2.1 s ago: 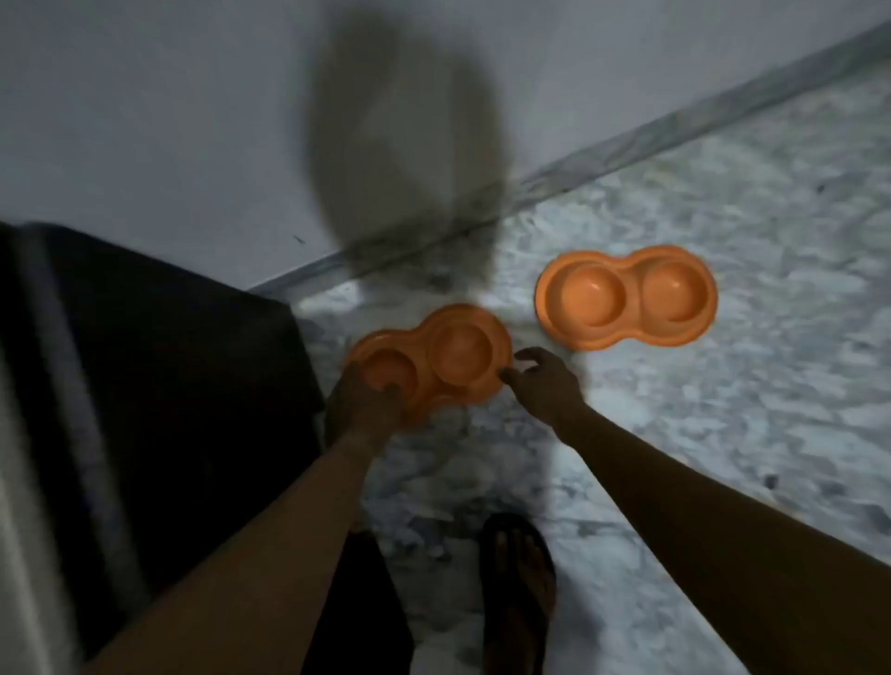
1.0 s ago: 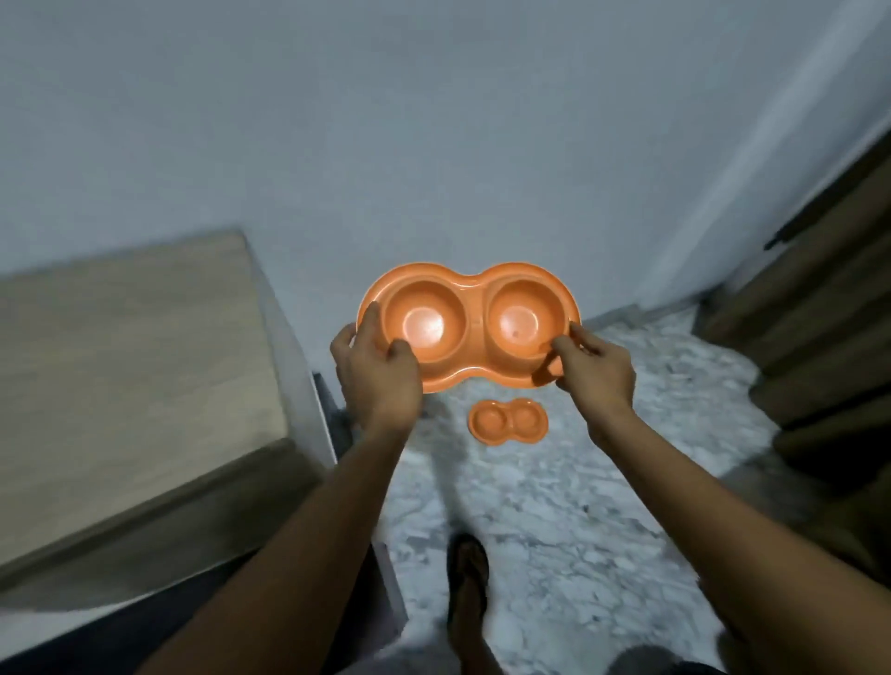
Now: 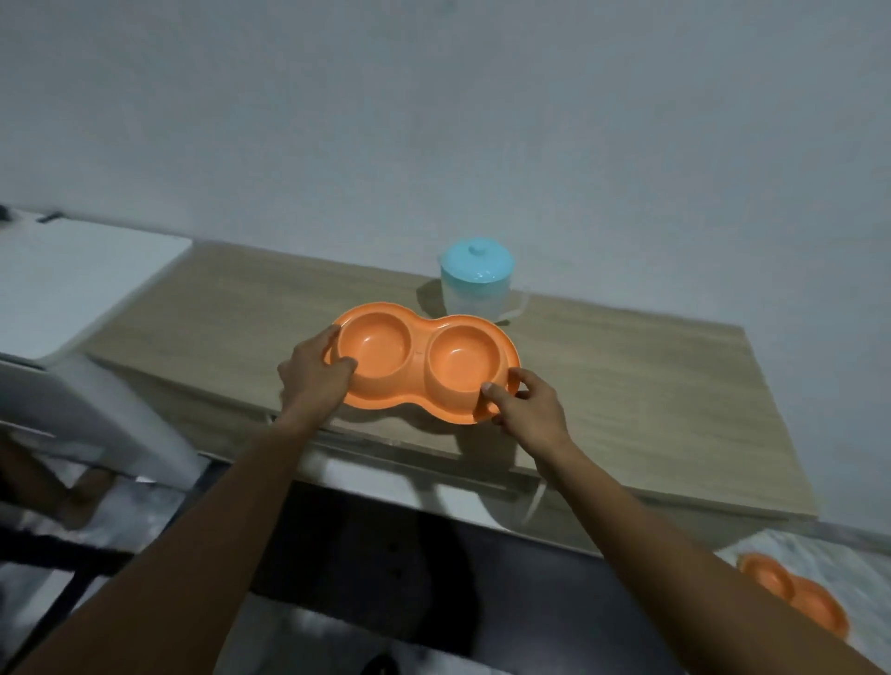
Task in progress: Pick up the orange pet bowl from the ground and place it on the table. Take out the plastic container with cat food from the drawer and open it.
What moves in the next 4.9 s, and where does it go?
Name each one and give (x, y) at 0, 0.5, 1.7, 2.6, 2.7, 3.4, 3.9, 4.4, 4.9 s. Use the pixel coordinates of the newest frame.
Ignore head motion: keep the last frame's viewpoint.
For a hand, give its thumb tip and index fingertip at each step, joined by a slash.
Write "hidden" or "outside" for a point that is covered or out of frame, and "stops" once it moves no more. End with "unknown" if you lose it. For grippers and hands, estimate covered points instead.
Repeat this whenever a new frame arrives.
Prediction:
orange double pet bowl: (422, 362) (366, 352) stops
clear plastic food container: hidden hidden hidden (328, 446) (320, 452) (236, 365) (234, 281) (275, 286) (286, 285)
clear lid with blue rim: hidden hidden hidden (340, 442) (334, 444) (264, 353) (257, 281) (292, 286) (301, 285)
left hand: (351, 357)/(337, 325) (311, 342)/(303, 325) (292, 438)/(294, 433) (311, 440)/(310, 446) (302, 452)/(304, 445) (221, 345)/(214, 343) (230, 271)/(230, 272) (265, 278)/(273, 280) (291, 258)/(298, 258)
right hand: (481, 378)/(504, 368) (404, 354)/(428, 358) (326, 457)/(327, 457) (360, 454)/(355, 461) (352, 464)/(347, 473) (287, 357)/(290, 375) (271, 282)/(271, 291) (329, 286)/(332, 282) (309, 277)/(324, 297)

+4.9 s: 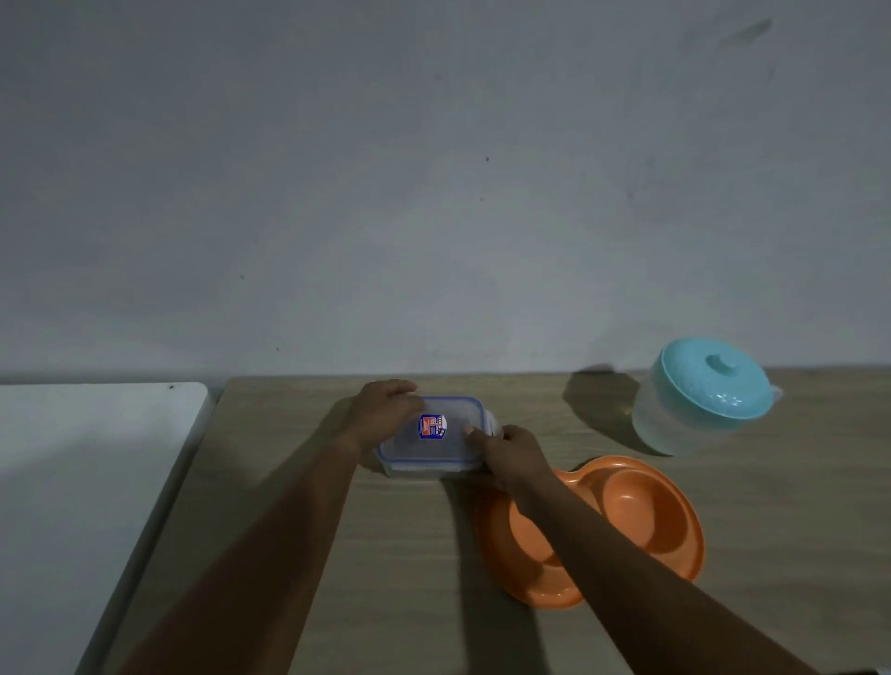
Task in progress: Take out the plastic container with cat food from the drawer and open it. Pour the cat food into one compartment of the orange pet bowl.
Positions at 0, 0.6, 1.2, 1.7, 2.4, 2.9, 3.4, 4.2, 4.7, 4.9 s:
clear plastic food container: (434, 447) (421, 456) (416, 462) (416, 462) (423, 448) (589, 470) (658, 471) (644, 487) (641, 493) (639, 493)
clear lid with blue rim: (433, 429) (424, 441) (426, 430) (412, 529) (389, 568) stops
left hand: (424, 399)/(421, 390) (423, 410)/(414, 428) (415, 395)/(401, 401) (372, 591)/(374, 565) (390, 455)/(377, 454) (532, 459)/(500, 497) (610, 608)/(529, 503) (596, 604)/(522, 500) stops
right hand: (459, 423)/(474, 440) (428, 453)/(463, 452) (439, 458)/(470, 441) (434, 535)/(422, 506) (480, 460)/(490, 448) (636, 447)/(612, 447) (700, 460)/(700, 411) (663, 477)/(669, 410) (659, 485)/(662, 417) (656, 490)/(659, 419)

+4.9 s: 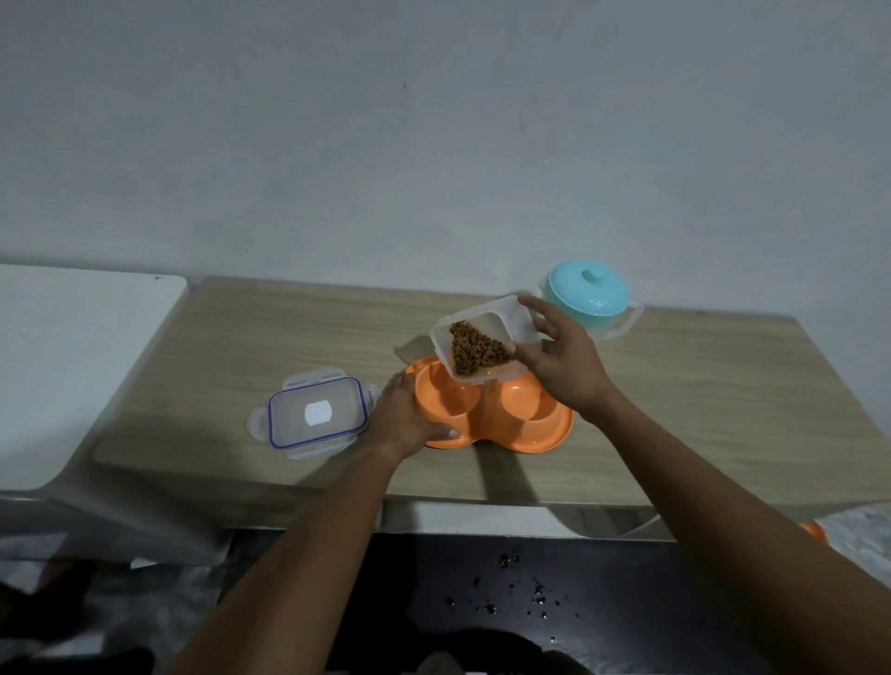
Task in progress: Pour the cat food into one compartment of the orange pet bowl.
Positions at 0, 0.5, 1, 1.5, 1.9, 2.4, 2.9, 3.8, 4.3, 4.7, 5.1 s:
clear plastic food container: (484, 340) (485, 341) (483, 339) (485, 341) (482, 340) (494, 339) (483, 341) (463, 317) (431, 313) stops
left hand: (461, 437)/(424, 373) (460, 436)/(425, 373) (460, 436)/(426, 374) (460, 436)/(425, 373) (460, 436)/(428, 374) (460, 435)/(429, 371) (460, 437)/(429, 374) (461, 435)/(428, 369) (453, 440)/(418, 366) (475, 415)/(412, 370) (488, 421)/(451, 354)
right hand: (505, 346)/(519, 299) (501, 347)/(517, 301) (502, 351)/(514, 301) (503, 352)/(515, 302) (501, 349)/(514, 300) (517, 339)/(535, 301) (501, 352)/(512, 304) (498, 307)/(499, 302) (467, 302)/(466, 311) (491, 317)/(491, 311) (635, 283)/(636, 283)

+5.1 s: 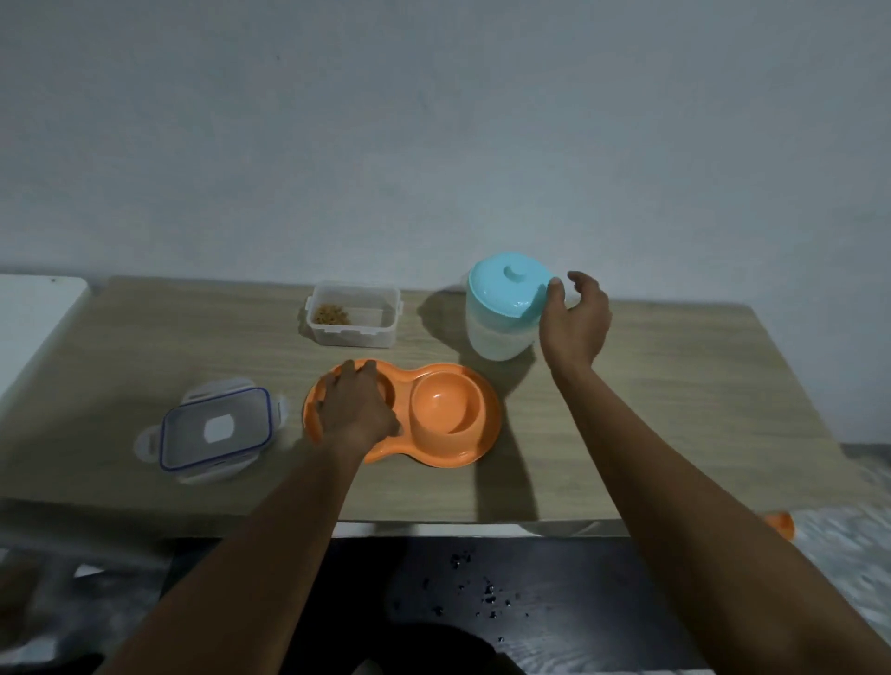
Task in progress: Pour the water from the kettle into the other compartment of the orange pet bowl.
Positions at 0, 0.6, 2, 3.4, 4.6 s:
water pitcher with blue lid: (507, 306) (509, 314) (529, 412) (538, 422) (544, 419)
left hand: (404, 434)/(368, 360) (405, 438)/(374, 364) (403, 437)/(374, 369) (399, 432)/(374, 395) (398, 430)/(376, 392)
right hand: (558, 281)/(564, 279) (540, 291)/(541, 324) (547, 370)/(576, 417) (557, 376)/(586, 426) (568, 373)/(595, 425)

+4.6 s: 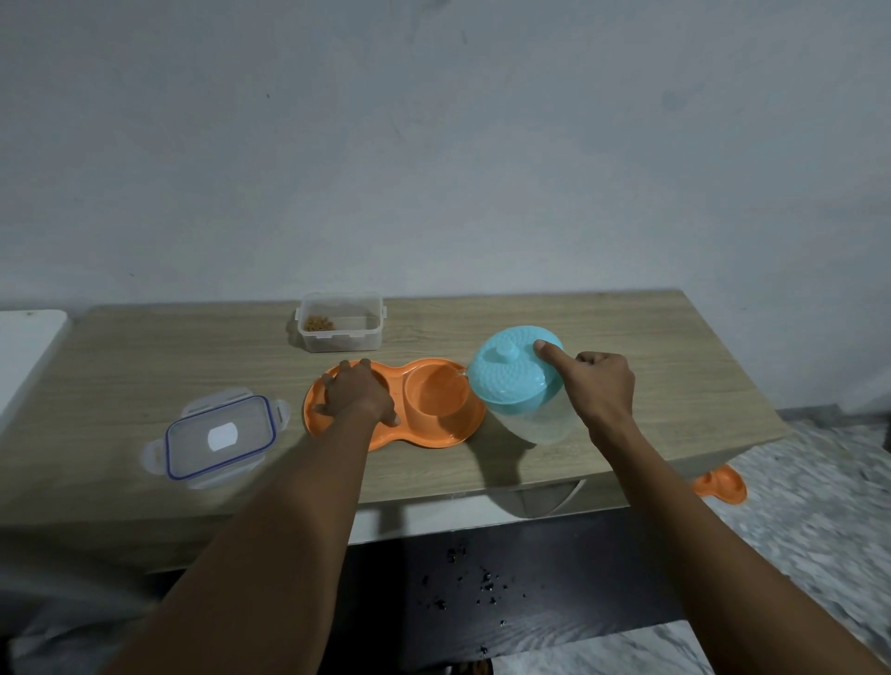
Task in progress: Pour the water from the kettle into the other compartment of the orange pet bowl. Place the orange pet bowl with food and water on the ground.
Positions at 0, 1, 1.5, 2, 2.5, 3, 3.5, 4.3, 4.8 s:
orange double pet bowl: (398, 404) (398, 404) (398, 404) (401, 403) (398, 405) (413, 404) (600, 384) outside outside
water pitcher with blue lid: (523, 384) (486, 305) (436, 294) stops
left hand: (394, 418)/(369, 388) (401, 422)/(365, 359) (401, 426)/(362, 361) (400, 393)/(356, 356) (335, 400)/(328, 394) (344, 398)/(338, 381) (531, 368)/(512, 345) outside (871, 387)/(856, 372)
right hand: (539, 343)/(566, 386) (513, 273)/(550, 307) (463, 262)/(473, 283) (465, 359)/(473, 368) (467, 393)/(472, 398) (482, 392)/(495, 393) (680, 385)/(675, 383) outside outside

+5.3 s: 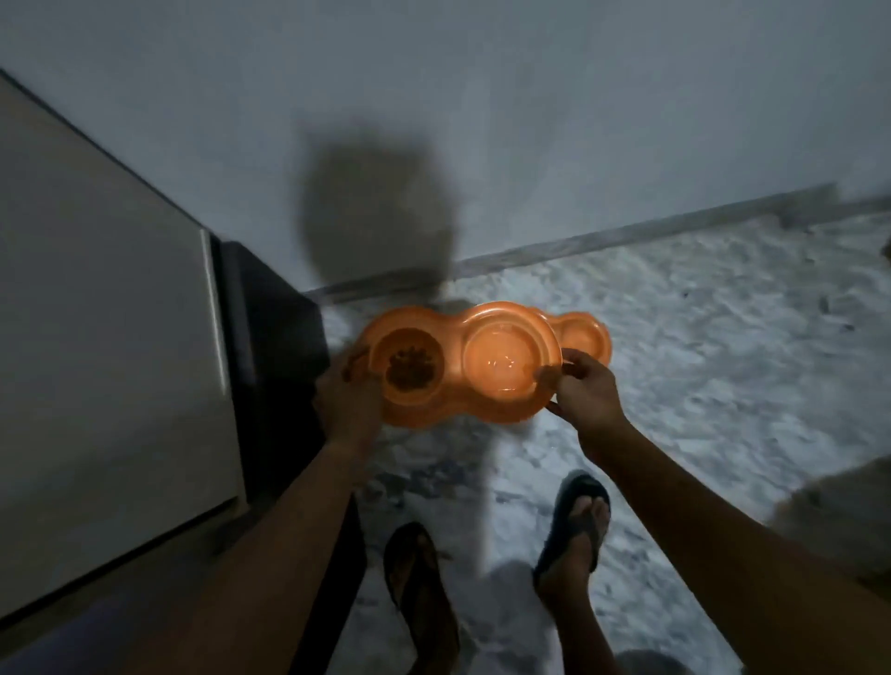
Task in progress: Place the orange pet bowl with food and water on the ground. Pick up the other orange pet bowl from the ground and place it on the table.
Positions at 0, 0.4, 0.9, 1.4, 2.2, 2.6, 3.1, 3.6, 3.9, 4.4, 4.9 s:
orange double pet bowl: (455, 365) (412, 361) (413, 360) (429, 371) (429, 371) (429, 371) (429, 371) (429, 371) (429, 371) hidden hidden
orange double pet bowl: (568, 342) (568, 342) (568, 342) (538, 343) (565, 345) (691, 334) hidden hidden hidden hidden hidden
left hand: (379, 372)/(374, 353) (366, 375)/(364, 359) (390, 358)/(379, 348) (509, 337)/(491, 323) (522, 347)/(506, 322) (551, 324)/(522, 259) unknown
right hand: (534, 373)/(536, 353) (457, 360)/(458, 352) (455, 349)/(469, 338) (551, 343)/(564, 334) (613, 356)/(626, 353) (843, 398)/(854, 373) unknown

